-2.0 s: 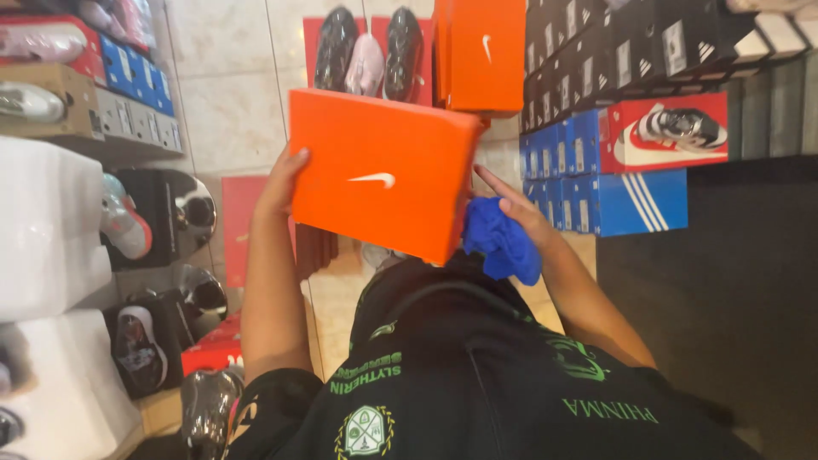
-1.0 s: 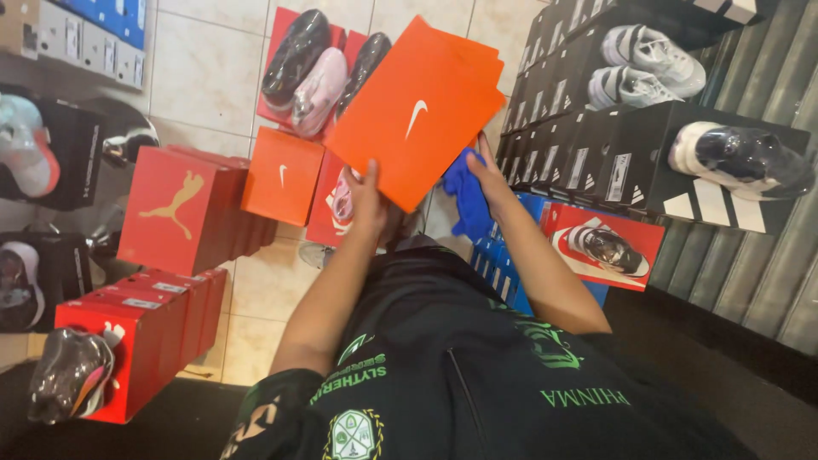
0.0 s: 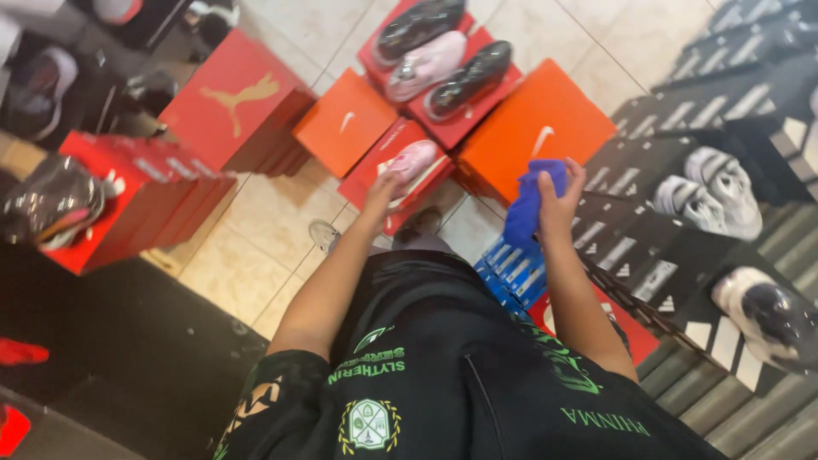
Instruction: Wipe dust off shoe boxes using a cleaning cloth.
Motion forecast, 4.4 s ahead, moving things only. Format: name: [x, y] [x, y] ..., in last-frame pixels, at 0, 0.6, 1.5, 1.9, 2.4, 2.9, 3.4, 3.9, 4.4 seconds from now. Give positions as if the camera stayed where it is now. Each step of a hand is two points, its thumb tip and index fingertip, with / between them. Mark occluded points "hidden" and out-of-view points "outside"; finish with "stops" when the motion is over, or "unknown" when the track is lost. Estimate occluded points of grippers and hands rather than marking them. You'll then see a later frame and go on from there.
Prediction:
orange Nike shoe box: [346, 123] [346, 123] [344, 107] [335, 107] [326, 94] [212, 51] [186, 45] [190, 51] [174, 57]
blue cleaning cloth: [533, 201] [339, 126] [340, 70] [333, 67] [310, 49] [199, 13] outside [118, 5] [93, 43]
left hand: [400, 176]/[398, 172] [274, 160]/[280, 163] [275, 79]/[277, 90] [274, 85]/[274, 89] [252, 67]/[248, 77] [108, 31]/[121, 36] [112, 42]/[116, 51] [101, 49]/[114, 55] [76, 79]/[105, 79]
right hand: [539, 172]/[566, 159] [306, 104]/[329, 98] [318, 45]/[331, 48] [310, 40]/[334, 43] [289, 23]/[314, 29] outside outside [113, 31]/outside [98, 82]/[75, 39]

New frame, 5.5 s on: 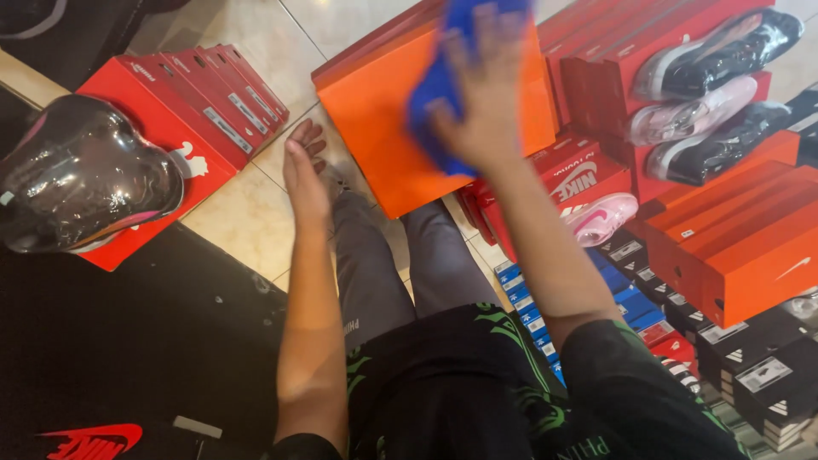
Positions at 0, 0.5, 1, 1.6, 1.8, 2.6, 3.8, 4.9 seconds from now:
orange Nike shoe box: [428, 109] [418, 128] [429, 125] [435, 121] [448, 119] [414, 123] [409, 119] [422, 124]
blue cleaning cloth: [460, 83] [441, 111] [470, 113] [471, 104] [386, 134] [439, 135] [446, 117] [341, 160]
left hand: [288, 144]/[309, 122] [317, 140]/[309, 120] [338, 132]/[317, 101] [337, 134]/[312, 96] [329, 139]/[308, 102] [317, 139]/[293, 102] [314, 140]/[293, 94] [248, 158]/[259, 119]
right hand: [426, 101]/[449, 31] [409, 126]/[426, 62] [447, 116]/[467, 59] [448, 100]/[471, 42] [361, 184]/[356, 130] [415, 176]/[420, 119] [429, 157]/[423, 105] [331, 205]/[310, 166]

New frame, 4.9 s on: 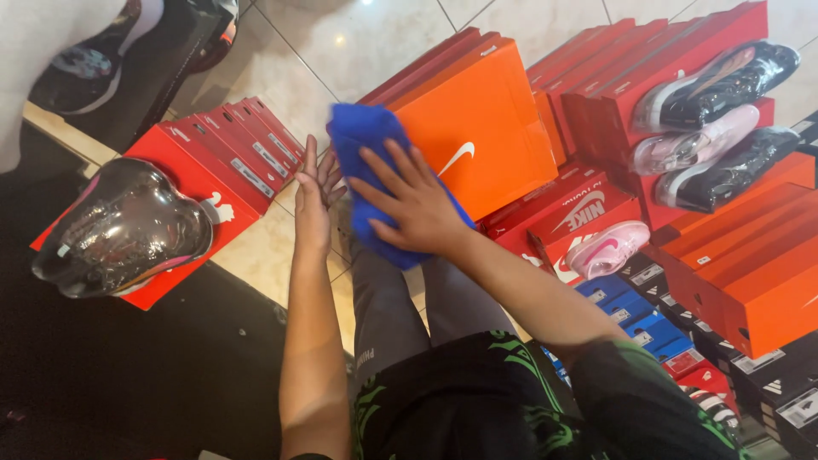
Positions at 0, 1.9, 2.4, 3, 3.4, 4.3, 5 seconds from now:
orange Nike shoe box: [458, 143] [449, 149] [432, 153] [437, 145] [460, 148] [454, 146] [454, 144]
blue cleaning cloth: [380, 176] [345, 153] [404, 108] [450, 152] [416, 157] [464, 195] [500, 195]
left hand: [297, 174]/[307, 138] [345, 160]/[292, 153] [357, 150]/[296, 134] [359, 141]/[312, 121] [364, 141]/[316, 119] [369, 134]/[319, 114] [371, 138]/[319, 117]
right hand: [368, 219]/[351, 181] [321, 128]/[336, 115] [366, 93]/[376, 86] [443, 169]/[440, 128] [409, 188]/[400, 146] [474, 203]/[486, 182] [531, 175]/[526, 156]

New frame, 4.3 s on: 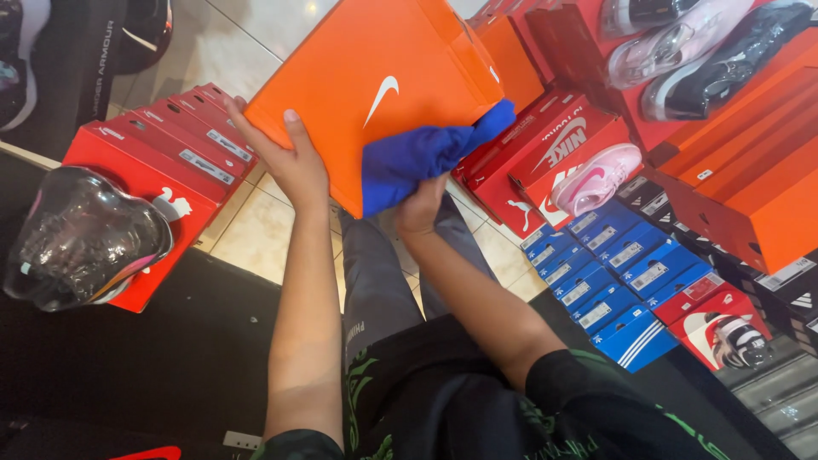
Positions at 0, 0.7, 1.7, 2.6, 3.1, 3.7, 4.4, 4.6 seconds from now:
orange Nike shoe box: [377, 100] [379, 98] [382, 104] [385, 116] [385, 114] [397, 129] [403, 139] [405, 131]
blue cleaning cloth: [424, 156] [457, 147] [437, 170] [401, 0] [431, 26] [480, 53] [346, 143] [357, 152]
left hand: [292, 108]/[229, 97] [297, 112]/[231, 100] [302, 120]/[238, 108] [296, 130]/[241, 119] [297, 132]/[245, 124] [319, 145]/[260, 138] [417, 194]/[373, 155] [426, 187]/[380, 157]
right hand: [436, 162]/[445, 137] [482, 117]/[479, 98] [448, 136]/[440, 125] [433, 3]/outside [458, 46]/[460, 7] [514, 60]/[515, 30] [420, 94]/[409, 52] [410, 95]/[410, 31]

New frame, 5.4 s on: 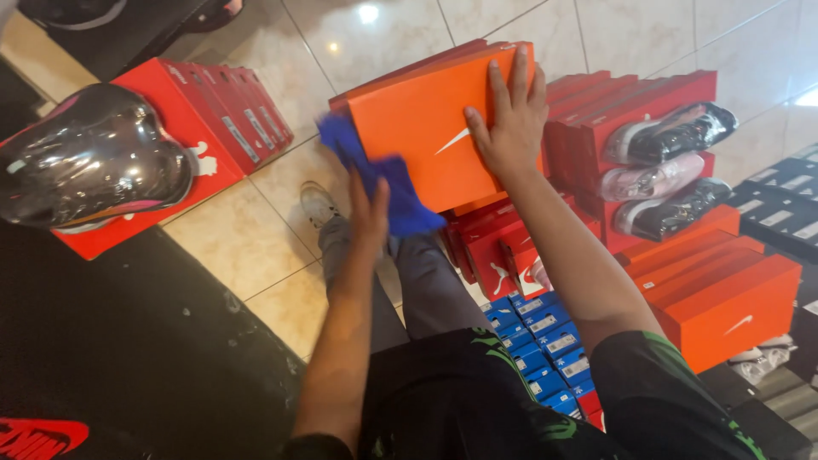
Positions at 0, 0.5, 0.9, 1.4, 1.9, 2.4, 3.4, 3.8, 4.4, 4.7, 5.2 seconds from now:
orange Nike shoe box: [445, 130] [447, 132] [442, 150] [457, 117] [459, 197] [433, 214] [420, 211] [427, 219] [430, 223] stops
blue cleaning cloth: [381, 181] [397, 219] [368, 234] [348, 200] [351, 273] [487, 261] [386, 268] [432, 242] [394, 249] [448, 272] [393, 294]
left hand: [382, 181]/[356, 161] [396, 214]/[375, 189] [368, 219]/[354, 200] [346, 207]/[334, 181] [343, 296]/[327, 256] [383, 271]/[358, 248] [356, 280]/[363, 263] [366, 283]/[371, 273] [362, 279]/[366, 266] [359, 279]/[361, 267] [354, 282]/[356, 269]
right hand: [468, 107]/[495, 62] [470, 104]/[495, 61] [522, 104]/[523, 68] [629, 106]/[619, 82] [543, 293]/[530, 275] [483, 273]/[491, 244] [386, 313]/[373, 283] [411, 278]/[409, 246] [382, 285]/[379, 258] [442, 299]/[438, 276] [393, 322]/[386, 305]

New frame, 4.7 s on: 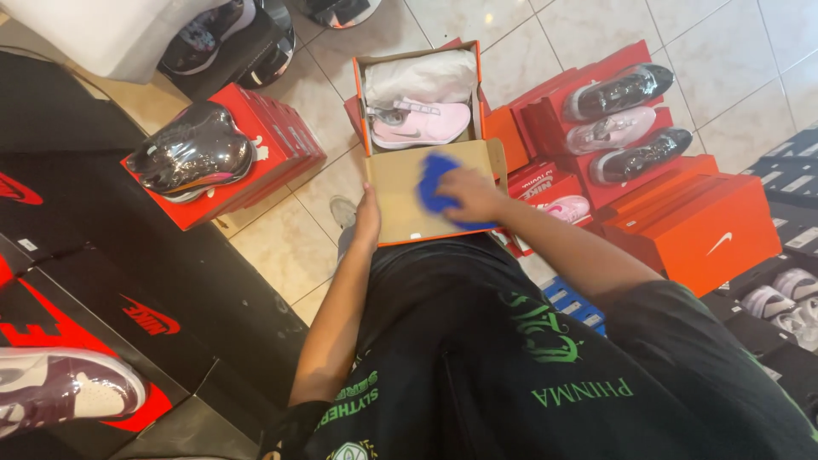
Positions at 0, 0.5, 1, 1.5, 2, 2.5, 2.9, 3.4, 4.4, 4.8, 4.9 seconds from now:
orange Nike shoe box: [426, 138] [422, 139] [422, 130] [421, 121] [390, 82] [386, 76] [389, 74] [438, 127] [739, 340] [744, 332] [736, 326]
blue cleaning cloth: [445, 188] [399, 204] [396, 189] [584, 132] [481, 150] [456, 143] [456, 152] [473, 234] [688, 388] [721, 384] [721, 379]
left hand: [367, 181]/[375, 188] [362, 177]/[370, 186] [363, 176]/[373, 180] [361, 159]/[373, 165] [340, 112]/[347, 127] [349, 95]/[325, 90] [353, 95]/[325, 93] [377, 138]/[358, 107] [707, 359]/[686, 304] [700, 316]/[682, 287] [687, 308]/[669, 285]
right hand: [441, 211]/[438, 193] [399, 228]/[394, 213] [388, 206]/[381, 187] [526, 143]/[510, 139] [456, 136]/[450, 126] [435, 95]/[447, 101] [453, 108]/[460, 102] [496, 195]/[486, 187] [736, 373]/[735, 357] [759, 364]/[747, 347] [761, 360]/[746, 345]

